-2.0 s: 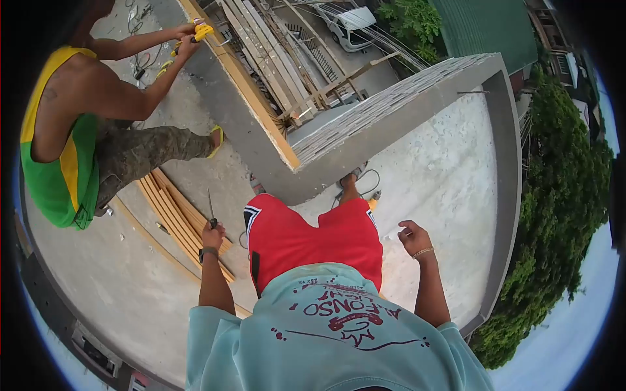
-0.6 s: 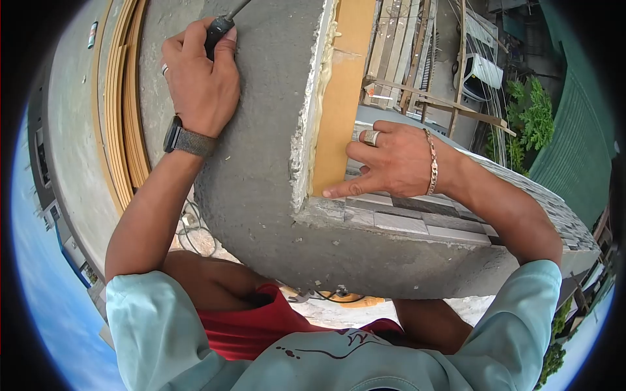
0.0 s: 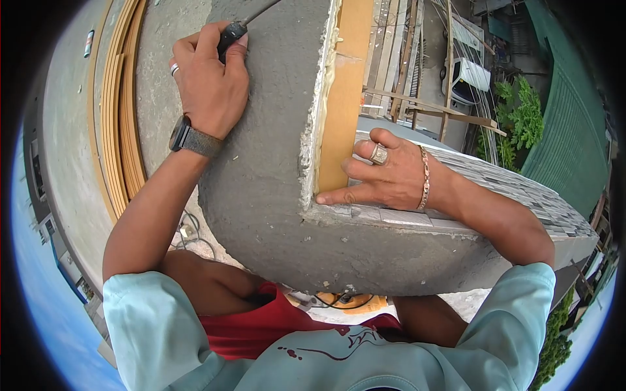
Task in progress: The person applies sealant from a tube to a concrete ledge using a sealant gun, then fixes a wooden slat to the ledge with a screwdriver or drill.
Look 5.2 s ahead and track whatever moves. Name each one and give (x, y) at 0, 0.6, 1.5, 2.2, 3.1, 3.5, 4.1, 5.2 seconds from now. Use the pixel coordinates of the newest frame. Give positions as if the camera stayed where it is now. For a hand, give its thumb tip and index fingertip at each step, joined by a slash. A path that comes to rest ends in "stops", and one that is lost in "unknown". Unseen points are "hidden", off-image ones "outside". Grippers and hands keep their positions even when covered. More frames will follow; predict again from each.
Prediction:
right hand: (365, 188)/(321, 204) (361, 187)/(318, 197) (363, 172)/(321, 178) (362, 149)/(324, 156) (369, 117)/(328, 129) (372, 95)/(331, 109) (371, 83)/(332, 92) (380, 54)/(340, 56)

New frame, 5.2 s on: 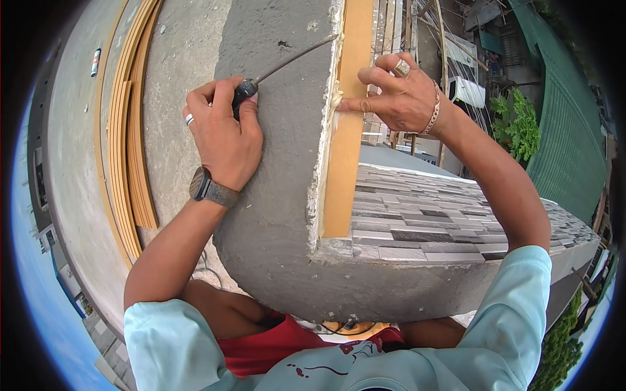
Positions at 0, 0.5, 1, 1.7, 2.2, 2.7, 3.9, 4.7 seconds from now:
right hand: (377, 103)/(340, 110) (378, 80)/(344, 80) (380, 63)/(347, 60) (381, 54)/(352, 56) (374, 25)/(355, 28) (373, 10)/(348, 7) (395, 93)/(350, 58) (393, 98)/(348, 67)

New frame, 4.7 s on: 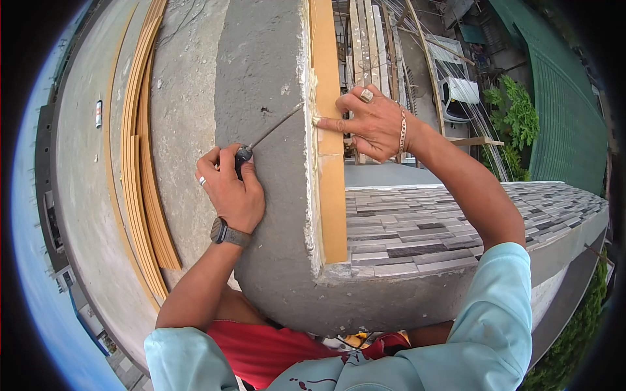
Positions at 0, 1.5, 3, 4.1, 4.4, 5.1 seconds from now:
black-handled screwdriver: (251, 148) (252, 151) hidden outside stops
right hand: (365, 136)/(321, 118) (346, 109)/(317, 96) (285, 105)/(309, 101) (323, 36)/(319, 92) (326, 57)/(316, 84) (336, 43)/(326, 51)

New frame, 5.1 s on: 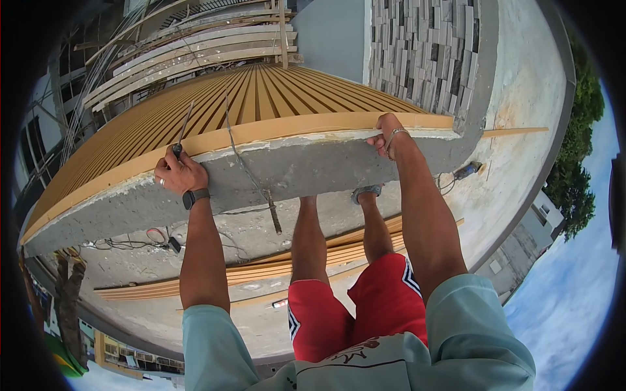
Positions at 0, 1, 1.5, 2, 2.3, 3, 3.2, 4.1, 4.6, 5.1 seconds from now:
black-handled screwdriver: (180, 143) (180, 143) (180, 142) (180, 142) (180, 142) (176, 148) (146, 162) (150, 157) (148, 156) (155, 221)
left hand: (182, 152)/(172, 144) (183, 151)/(172, 145) (182, 152)/(172, 145) (182, 151)/(171, 145) (183, 151)/(172, 145) (178, 154)/(168, 147) (149, 165)/(140, 161) (152, 165)/(143, 158) (151, 163)/(142, 157) (163, 224)/(155, 222)
right hand: (380, 123)/(376, 127) (353, 126)/(348, 131) (340, 129)/(350, 135) (327, 126)/(326, 130) (311, 126)/(313, 131) (288, 125)/(296, 133) (280, 124)/(291, 129) (264, 143)/(278, 138) (377, 221)/(358, 209) (403, 235)/(396, 216)

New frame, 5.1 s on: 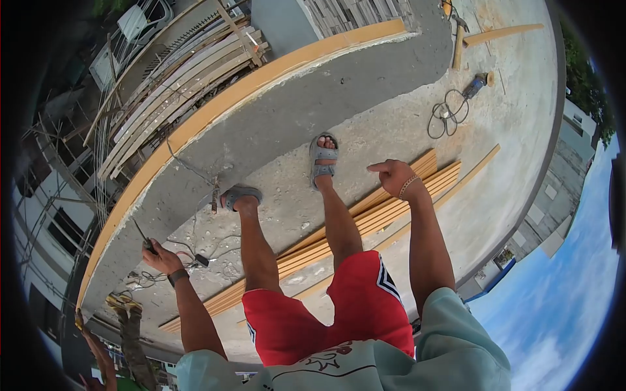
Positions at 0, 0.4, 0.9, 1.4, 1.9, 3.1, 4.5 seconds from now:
black-handled screwdriver: (145, 239) (192, 280) (185, 266) (117, 218) (119, 203) stops
left hand: (150, 240)/(147, 241) (201, 278)/(195, 281) (193, 265)/(187, 268) (122, 219)/(116, 221) (123, 208)/(115, 207) stops
right hand: (388, 172)/(370, 152) (398, 171)/(396, 156) (434, 175)/(415, 146) (269, 155)/(255, 131) (218, 99)/(222, 103) (187, 117)/(192, 127) (167, 153)/(182, 151)

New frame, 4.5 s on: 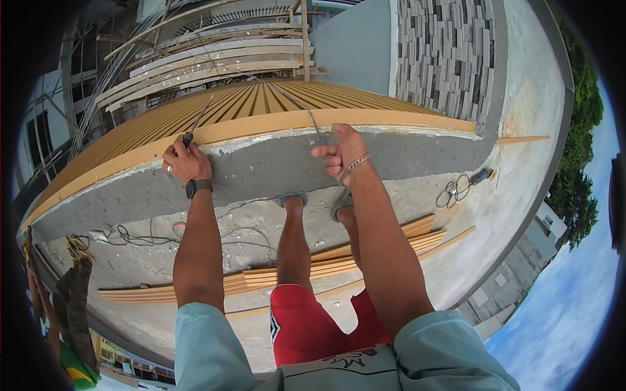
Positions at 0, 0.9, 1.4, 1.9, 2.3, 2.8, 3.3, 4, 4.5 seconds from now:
black-handled screwdriver: (191, 132) (33, 196) (294, 154) (342, 155) (366, 162) (383, 154) (380, 153) (374, 152) (307, 157)
metal bar tied to a wire: (347, 181) (347, 181) (347, 181) (354, 191) (344, 131) (371, 136) (356, 190) (363, 194) (349, 184)
left hand: (190, 140)/(182, 135) (36, 192)/(37, 193) (315, 156)/(306, 163) (356, 169)/(344, 170) (368, 174)/(359, 167) (381, 170)/(375, 166) (375, 157)/(367, 151) (365, 166)/(358, 144) (307, 169)/(305, 157)
right hand: (338, 127)/(330, 131) (42, 188)/(49, 187) (339, 116)/(329, 121) (372, 119)/(363, 122) (417, 110)/(403, 114) (445, 101)/(425, 88) (357, 104)/(339, 103) (386, 91)/(364, 81) (339, 98)/(323, 99)

